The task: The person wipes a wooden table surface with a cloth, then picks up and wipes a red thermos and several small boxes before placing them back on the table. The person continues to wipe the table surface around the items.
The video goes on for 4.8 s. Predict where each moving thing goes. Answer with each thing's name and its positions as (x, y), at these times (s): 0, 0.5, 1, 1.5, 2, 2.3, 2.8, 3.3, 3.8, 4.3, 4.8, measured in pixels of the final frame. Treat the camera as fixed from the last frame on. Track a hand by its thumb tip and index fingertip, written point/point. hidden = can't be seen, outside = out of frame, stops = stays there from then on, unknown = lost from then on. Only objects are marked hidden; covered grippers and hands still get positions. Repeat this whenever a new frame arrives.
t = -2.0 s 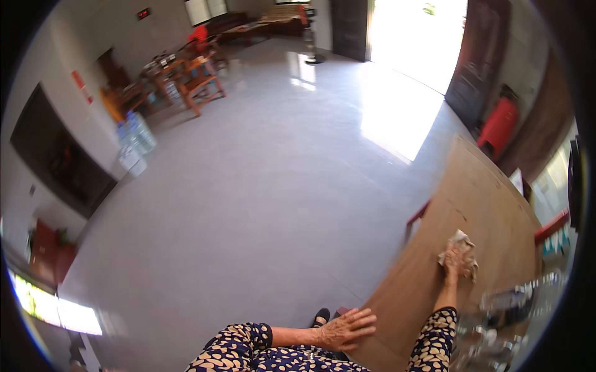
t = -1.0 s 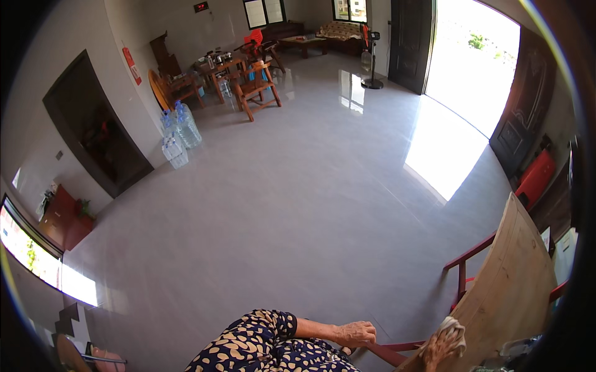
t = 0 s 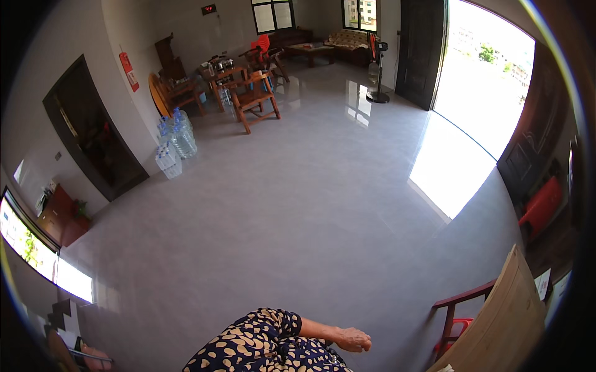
beige cloth: hidden (475, 333) outside outside hidden outside (482, 340) outside outside (527, 297) (514, 318)
left hand: (359, 351)/(364, 351) (401, 302)/(405, 303) (438, 277)/(440, 281) (499, 280)/(505, 281) (503, 288)/(510, 289) (502, 291)/(510, 292) (497, 293)/(505, 299) (497, 291)/(504, 296) (498, 292)/(507, 294) stops

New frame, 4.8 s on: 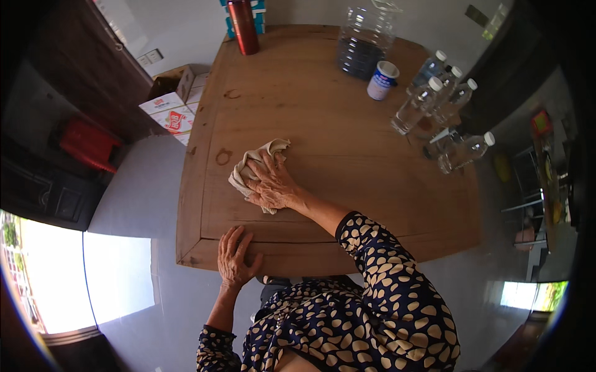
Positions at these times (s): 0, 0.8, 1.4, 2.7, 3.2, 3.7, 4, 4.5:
beige cloth: (257, 169) (467, 233) (405, 237) (213, 157) (223, 146) (221, 204) (225, 146) (232, 77)
left hand: (258, 254)/(251, 235) (247, 252)/(244, 235) (239, 259)/(234, 240) (179, 239)/(186, 238) (155, 224)/(163, 225) (159, 202)/(167, 204) (160, 176)/(168, 179) (172, 139)/(177, 144)
right hand: (250, 198)/(243, 179) (457, 227)/(467, 225) (382, 239)/(394, 230) (197, 174)/(201, 161) (209, 155)/(215, 140) (204, 211)/(217, 199) (208, 158)/(217, 142) (222, 90)/(223, 74)

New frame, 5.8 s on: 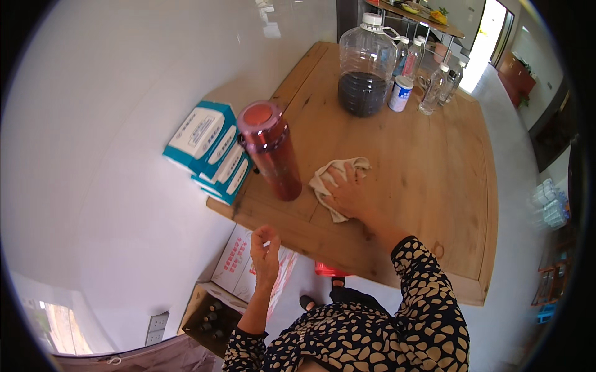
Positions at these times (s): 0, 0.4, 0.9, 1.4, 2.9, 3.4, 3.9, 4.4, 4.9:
beige cloth: (337, 180) (359, 131) (321, 139) (298, 109) (277, 171) (294, 186) (287, 161) (305, 216) (410, 261)
red metal thermos: (272, 153) (265, 156) (264, 162) (260, 184) (230, 249) (218, 278) (206, 284) (224, 265) (281, 256)
left hand: (279, 238)/(271, 228) (296, 191)/(253, 174) (300, 192)/(273, 175) (271, 196)/(266, 192) (260, 257)/(225, 250) (255, 280)/(218, 278) (249, 293)/(214, 284) (259, 281)/(226, 264) (302, 270)/(266, 246)
right hand: (325, 198)/(323, 180) (341, 136)/(347, 123) (312, 160)/(309, 141) (283, 119)/(286, 105) (260, 192)/(260, 176) (285, 217)/(274, 205) (269, 179)/(272, 160) (291, 250)/(288, 229) (391, 292)/(396, 272)

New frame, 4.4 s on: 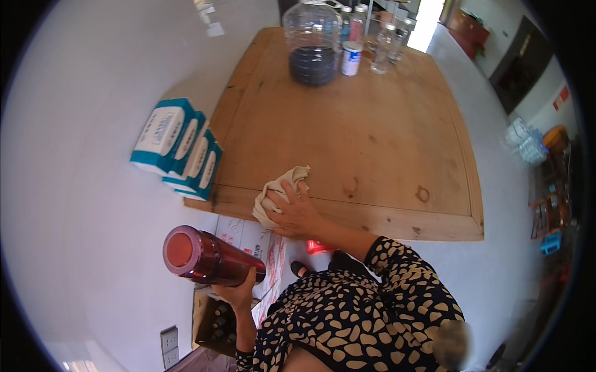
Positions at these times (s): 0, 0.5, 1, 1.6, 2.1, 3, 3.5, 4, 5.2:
beige cloth: (280, 193) (395, 213) (475, 234) (431, 143) (451, 164) (403, 85) (381, 155) (411, 95) (384, 134)
red metal thermos: (212, 259) (247, 232) (337, 184) (405, 170) (387, 185) (374, 145) (350, 122) (373, 150) (348, 152)
left hand: (252, 268)/(215, 260) (290, 245)/(249, 230) (374, 218)/(346, 193) (418, 212)/(393, 169) (401, 206)/(385, 162) (377, 189)/(347, 138) (375, 169)/(348, 126) (386, 197)/(368, 147) (373, 179)/(350, 140)
right hand: (275, 230)/(266, 210) (386, 248)/(385, 227) (474, 247)/(472, 232) (432, 162)/(420, 152) (449, 199)/(452, 172) (424, 99)/(401, 85) (368, 178)/(361, 161) (408, 123)/(393, 82) (378, 152)/(373, 132)

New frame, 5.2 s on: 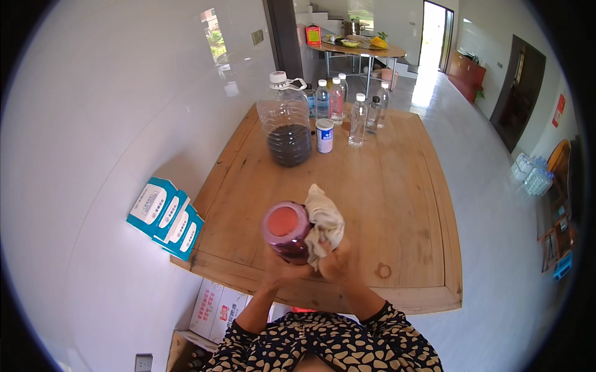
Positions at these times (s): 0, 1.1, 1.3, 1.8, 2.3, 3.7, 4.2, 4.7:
beige cloth: (323, 221) (327, 234) (312, 234) (283, 234) (289, 239) (333, 231) stops
red metal thermos: (291, 236) (258, 238) (257, 245) (251, 250) (248, 254) (283, 159) (292, 145) (288, 149)
left hand: (314, 260)/(294, 226) (248, 240)/(227, 216) (258, 261)/(241, 227) (287, 281)/(269, 245) (260, 277)/(237, 235) (298, 159)/(264, 138) (307, 144)/(277, 124) (241, 180)/(216, 165)
right hand: (314, 238)/(314, 219) (329, 235)/(321, 229) (309, 235)/(302, 233) (274, 266)/(271, 231) (286, 245)/(276, 236) (318, 249)/(323, 228) (322, 250)/(329, 230) (328, 246)/(331, 227)

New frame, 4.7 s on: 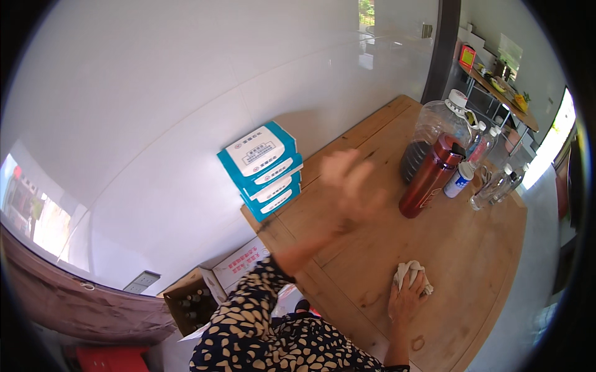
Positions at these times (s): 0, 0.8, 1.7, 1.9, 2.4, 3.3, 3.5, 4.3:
beige cloth: (412, 277) (413, 274) (363, 263) (397, 249) (354, 276) (361, 285) (373, 262) (364, 239)
teal and white tissue box: (258, 154) (279, 168) (378, 278) (370, 280) (378, 276) (380, 267) (371, 267) (352, 243)
left hand: (379, 190)/(367, 163) (282, 189)/(258, 154) (356, 294)/(355, 257) (355, 295)/(352, 255) (356, 291)/(344, 251) (359, 278)/(358, 251) (350, 266)/(354, 257) (328, 237)/(352, 248)
right hand: (395, 287)/(410, 273) (398, 283)/(411, 269) (358, 276)/(365, 262) (385, 255)/(393, 246) (341, 289)/(347, 274) (346, 295)/(362, 282) (360, 276)/(375, 262) (345, 251)/(364, 236)

